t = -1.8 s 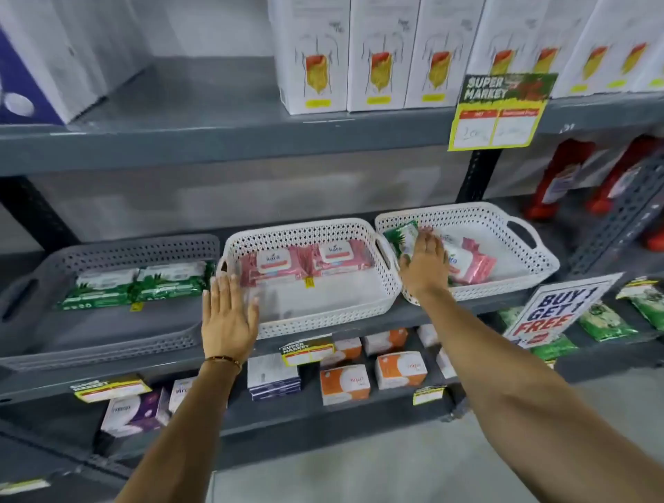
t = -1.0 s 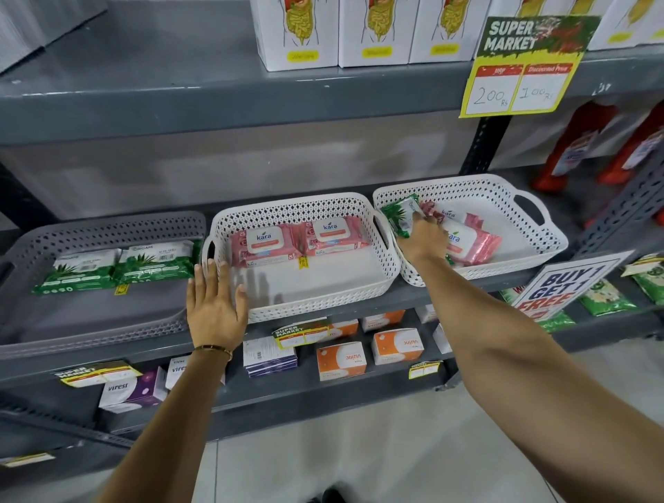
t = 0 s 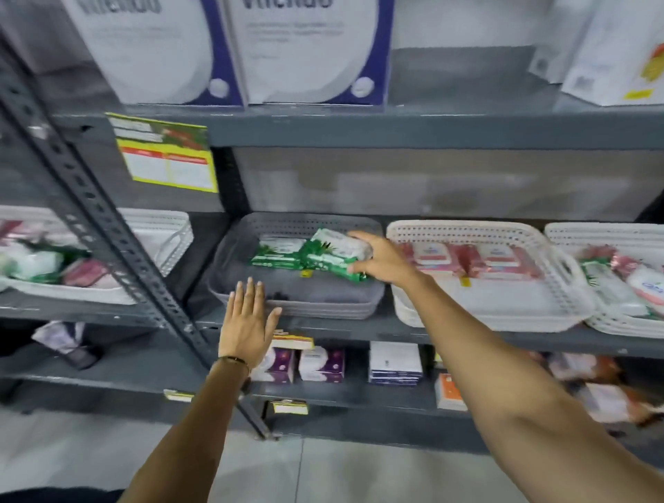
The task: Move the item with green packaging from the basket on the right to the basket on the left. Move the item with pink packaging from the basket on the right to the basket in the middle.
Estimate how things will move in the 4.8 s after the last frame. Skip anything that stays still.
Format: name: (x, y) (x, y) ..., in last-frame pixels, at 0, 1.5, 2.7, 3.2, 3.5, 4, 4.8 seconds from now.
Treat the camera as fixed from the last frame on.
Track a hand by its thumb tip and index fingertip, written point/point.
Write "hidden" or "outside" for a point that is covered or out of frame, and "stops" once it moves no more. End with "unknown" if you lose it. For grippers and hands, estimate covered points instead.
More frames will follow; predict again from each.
green wet wipes pack: (337, 253) (262, 282) stops
green wet wipes pack: (614, 288) (595, 274) (554, 228) (343, 256) (331, 282) stops
pink Kara wipes pack: (643, 283) (643, 283) (643, 283) (643, 283) (643, 283) (643, 283) (620, 283)
left hand: (277, 308)/(256, 283) (438, 307)/(401, 290) (427, 310)/(396, 287) (325, 308)/(299, 287) (323, 311)/(300, 289) (382, 311)/(355, 291) (452, 311)/(411, 290)
right hand: (349, 271)/(348, 235) (600, 281)/(606, 266) (555, 250)/(591, 218) (363, 272)/(358, 237) (349, 290)/(335, 260) (414, 241)/(412, 219) (648, 306)/outside

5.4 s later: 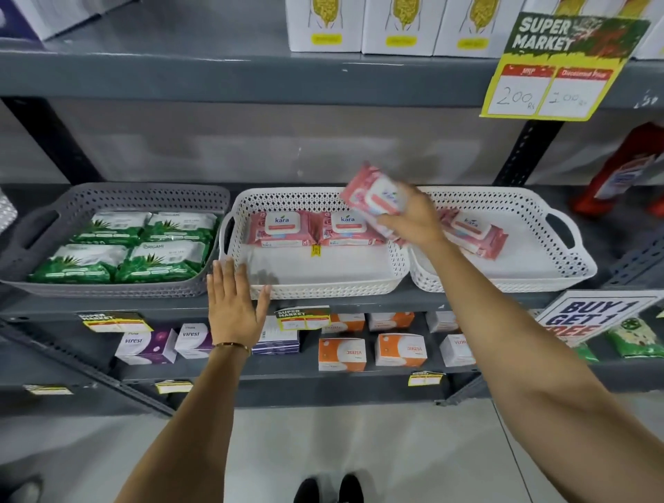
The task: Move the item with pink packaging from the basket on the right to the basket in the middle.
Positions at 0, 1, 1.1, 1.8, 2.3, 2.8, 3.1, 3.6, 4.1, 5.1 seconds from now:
pink Kara wipes pack: (378, 200) (286, 261) (286, 261) (286, 261) (286, 261) (286, 261) (286, 261) (287, 260) (285, 258) (282, 257)
pink Kara wipes pack: (473, 232) (473, 232) (477, 239) (472, 235) (460, 227) (375, 216) (352, 254) (355, 260) stops
left hand: (267, 283)/(238, 261) (266, 280)/(239, 259) (266, 280)/(239, 257) (265, 278)/(236, 258) (266, 278)/(237, 260) (267, 282)/(238, 262) (267, 272)/(252, 248) (289, 273)/(286, 244) (285, 270)/(282, 239) (306, 232)/(290, 211)
right hand: (376, 219)/(388, 186) (423, 218)/(435, 204) (432, 228)/(450, 211) (466, 234)/(465, 233) (467, 231)/(463, 221) (389, 218)/(371, 208) (351, 258)/(343, 244) (351, 249)/(363, 233) (350, 253)/(360, 235) (327, 234)/(339, 209)

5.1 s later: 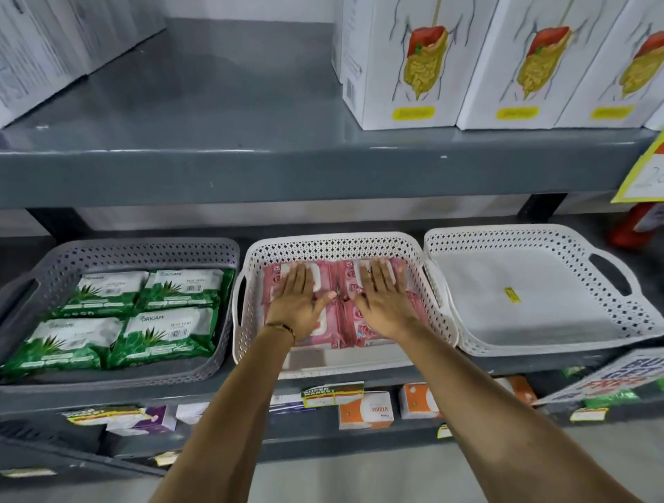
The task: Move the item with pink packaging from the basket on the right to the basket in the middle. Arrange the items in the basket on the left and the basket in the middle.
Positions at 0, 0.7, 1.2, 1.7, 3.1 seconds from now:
green wet wipes pack: (64, 344) (64, 344) (74, 344) (83, 342) (78, 340)
green wet wipes pack: (164, 335) (164, 335) (163, 336) (170, 337) (190, 336)
left hand: (330, 291)/(308, 263) (258, 270)/(236, 241) (84, 360)/(86, 298) (92, 359)/(106, 308) (125, 311)/(117, 274)
right hand: (353, 290)/(363, 259) (292, 268)/(306, 241) (141, 355)/(149, 301) (148, 358)/(156, 311) (149, 302)/(176, 272)

